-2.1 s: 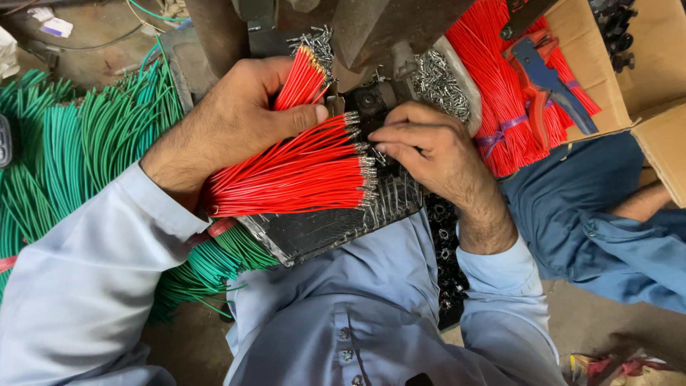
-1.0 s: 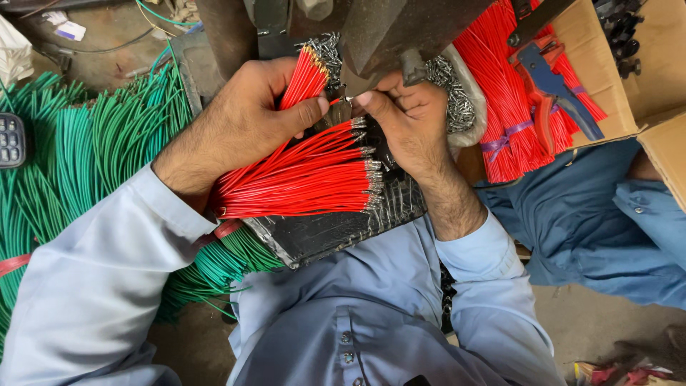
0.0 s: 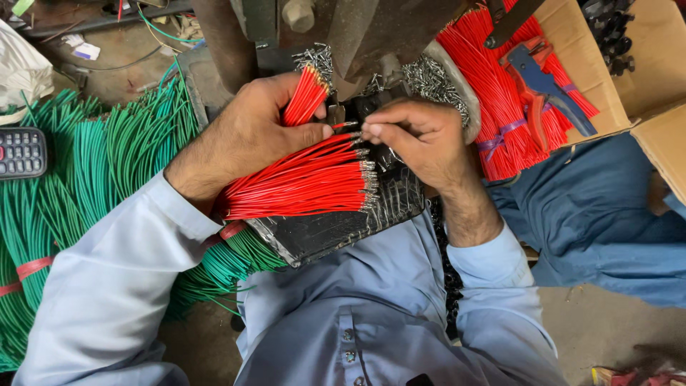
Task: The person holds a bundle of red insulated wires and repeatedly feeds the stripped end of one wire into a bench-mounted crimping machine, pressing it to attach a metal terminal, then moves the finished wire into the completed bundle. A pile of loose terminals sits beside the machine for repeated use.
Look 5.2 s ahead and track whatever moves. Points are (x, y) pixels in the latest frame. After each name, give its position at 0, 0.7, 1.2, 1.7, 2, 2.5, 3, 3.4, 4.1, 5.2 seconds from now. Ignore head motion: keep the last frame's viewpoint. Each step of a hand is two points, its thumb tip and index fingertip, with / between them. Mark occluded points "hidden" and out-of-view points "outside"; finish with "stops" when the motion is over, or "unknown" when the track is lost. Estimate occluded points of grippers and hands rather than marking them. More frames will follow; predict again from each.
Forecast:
small metal terminal: hidden (388, 118) (343, 106) (349, 117) (353, 125) hidden hidden hidden hidden hidden
left hand: (327, 128)/(316, 117) (322, 116)/(319, 110) (319, 112)/(318, 110) (318, 113)/(315, 110) (326, 132)/(322, 114) (323, 116)/(317, 111) (319, 114)/(322, 106) (316, 114)/(321, 102) (325, 118)/(319, 118) (322, 110)/(321, 110)
right hand: (375, 128)/(370, 121) (393, 125)/(389, 114) (355, 106)/(354, 102) (350, 106)/(351, 106) (381, 126)/(375, 119) (393, 143)/(392, 133) (363, 107)/(361, 96) (353, 107)/(351, 101) (404, 138)/(400, 124) (353, 106)/(354, 103)

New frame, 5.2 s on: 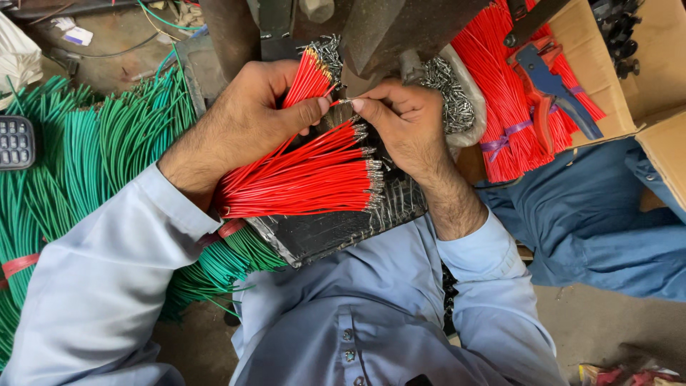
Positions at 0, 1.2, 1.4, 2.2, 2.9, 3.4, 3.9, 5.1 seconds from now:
bundle of red wires: (294, 175) (289, 174) (292, 175) (290, 174) (291, 174) (294, 175) (292, 173) (301, 189)
left hand: (327, 106)/(325, 106) (329, 115)/(325, 107) (327, 113)/(325, 108) (320, 106)/(319, 103) (328, 110)/(326, 101) (324, 109)/(328, 102) (319, 104)/(317, 104) (338, 158)/(325, 140)
right hand: (357, 103)/(358, 100) (393, 147)/(395, 140) (385, 108)/(377, 101) (357, 105)/(355, 98) (388, 131)/(386, 123) (358, 102)/(359, 98) (354, 103)/(353, 99) (410, 148)/(406, 142)

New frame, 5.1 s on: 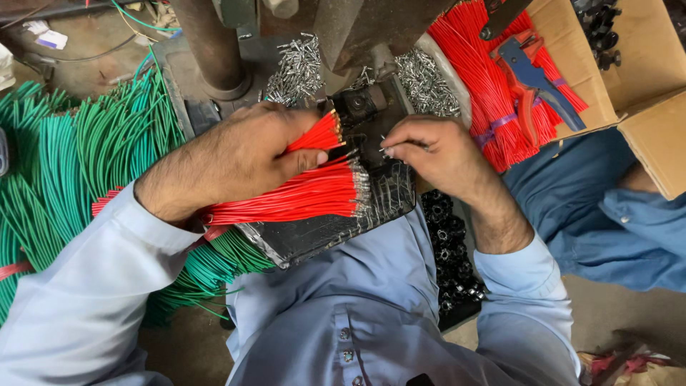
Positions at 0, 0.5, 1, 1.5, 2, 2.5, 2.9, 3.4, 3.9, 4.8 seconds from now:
small metal terminal: hidden hidden hidden (370, 118) (330, 101) (329, 102) hidden hidden hidden hidden
small metal terminal: hidden hidden hidden hidden hidden hidden hidden hidden (395, 133) (332, 101)
left hand: (324, 159)/(311, 140) (325, 141)/(317, 131) (319, 129)/(318, 124) (318, 131)/(318, 122) (309, 110)/(307, 107) (309, 107)/(305, 107) (308, 107)/(304, 106) (309, 115)/(310, 111) (315, 119)/(315, 107) (313, 108)/(311, 108)
right hand: (397, 146)/(393, 140) (389, 148)/(379, 139) (410, 141)/(397, 141) (380, 116)/(385, 99) (345, 102)/(344, 99) (342, 102)/(341, 101) (369, 120)/(364, 111) (389, 145)/(389, 135) (396, 140)/(403, 133) (343, 104)/(343, 101)

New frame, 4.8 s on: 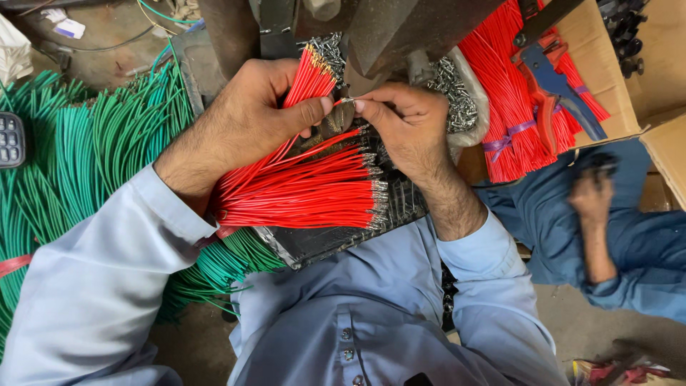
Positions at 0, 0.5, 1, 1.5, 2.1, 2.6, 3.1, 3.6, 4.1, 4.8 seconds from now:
small metal terminal: (348, 100) (346, 99) (355, 116) hidden hidden hidden hidden hidden hidden hidden
small metal terminal: hidden hidden hidden hidden hidden (410, 113) (348, 99) hidden hidden hidden
left hand: (330, 107)/(328, 107) (329, 105)/(324, 104) (331, 110)/(327, 101) (330, 113)/(328, 107) (331, 114)/(331, 105) (330, 113)/(331, 101) (322, 111)/(326, 99) (328, 110)/(330, 101) (335, 129)/(333, 104) (334, 120)/(337, 105)
right hand: (359, 104)/(359, 100) (358, 102)/(358, 97) (369, 115)/(366, 106) (402, 141)/(403, 133) (404, 125)/(399, 116) (415, 109)/(409, 103) (364, 100)/(361, 93) (360, 101)/(360, 100) (407, 124)/(402, 112) (405, 119)/(400, 111)

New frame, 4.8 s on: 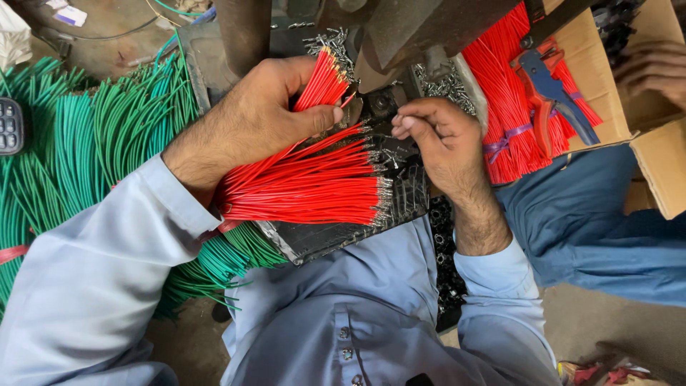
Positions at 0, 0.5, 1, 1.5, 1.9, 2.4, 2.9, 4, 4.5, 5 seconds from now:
left hand: (338, 118)/(340, 103) (331, 113)/(338, 99) (327, 112)/(335, 96) (328, 112)/(338, 96) (330, 113)/(342, 94) (334, 113)/(339, 98) (338, 113)/(342, 96) (345, 116)/(344, 99) (337, 114)/(343, 102) (326, 109)/(337, 94)
right hand: (406, 119)/(401, 111) (375, 98)/(375, 91) (364, 100)/(361, 93) (364, 101)/(363, 96) (366, 101)/(364, 93) (369, 103)/(367, 93) (370, 104)/(369, 94) (371, 102)/(369, 94) (372, 99)/(370, 91) (370, 97)/(364, 86)

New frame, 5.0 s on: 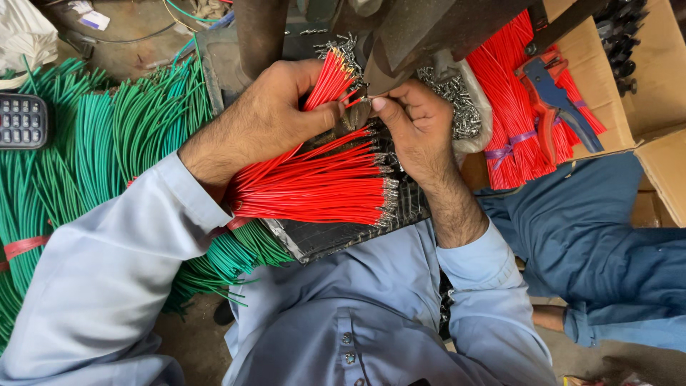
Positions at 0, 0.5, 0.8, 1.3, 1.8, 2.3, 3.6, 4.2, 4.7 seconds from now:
small metal terminal: hidden hidden hidden hidden (398, 108) (358, 101) hidden hidden hidden
right hand: (377, 101)/(372, 91) (373, 100)/(368, 94) (372, 101)/(368, 93) (401, 136)/(401, 127) (407, 108)/(403, 101) (371, 103)/(370, 98) (404, 146)/(405, 140) (379, 101)/(376, 95) (372, 102)/(369, 99)

